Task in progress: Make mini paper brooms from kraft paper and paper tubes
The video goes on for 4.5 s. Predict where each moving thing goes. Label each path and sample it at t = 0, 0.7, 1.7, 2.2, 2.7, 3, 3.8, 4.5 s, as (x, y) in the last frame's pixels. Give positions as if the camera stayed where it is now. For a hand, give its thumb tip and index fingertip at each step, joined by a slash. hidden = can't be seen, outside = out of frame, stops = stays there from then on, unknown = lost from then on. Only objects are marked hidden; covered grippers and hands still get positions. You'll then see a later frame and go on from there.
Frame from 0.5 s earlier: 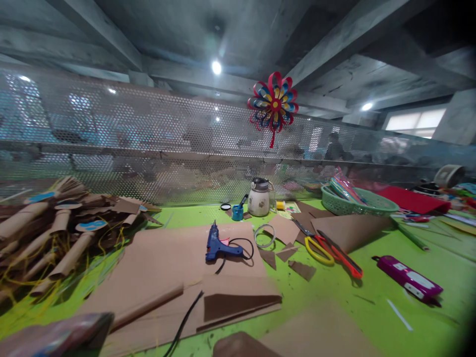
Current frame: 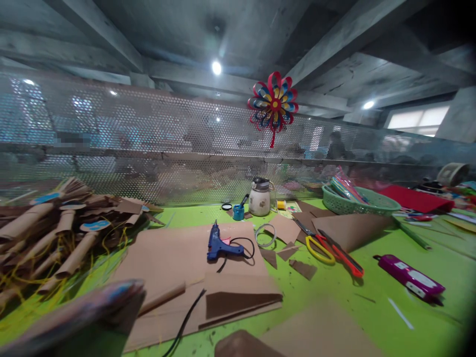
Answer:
smartphone: hidden (187, 301) (196, 306) (203, 309) (207, 314) stops

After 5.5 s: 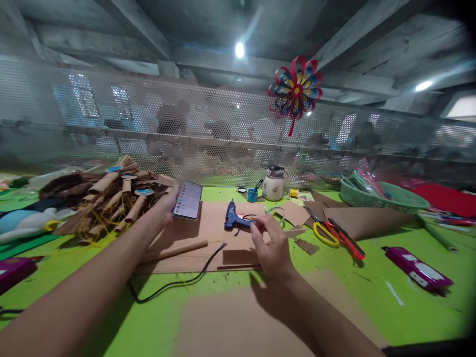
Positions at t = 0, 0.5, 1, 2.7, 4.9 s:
right hand: (256, 226)/(250, 221) (252, 230)/(246, 226) (257, 225)/(251, 222) (300, 194)/(298, 205) (333, 228)/(335, 223)

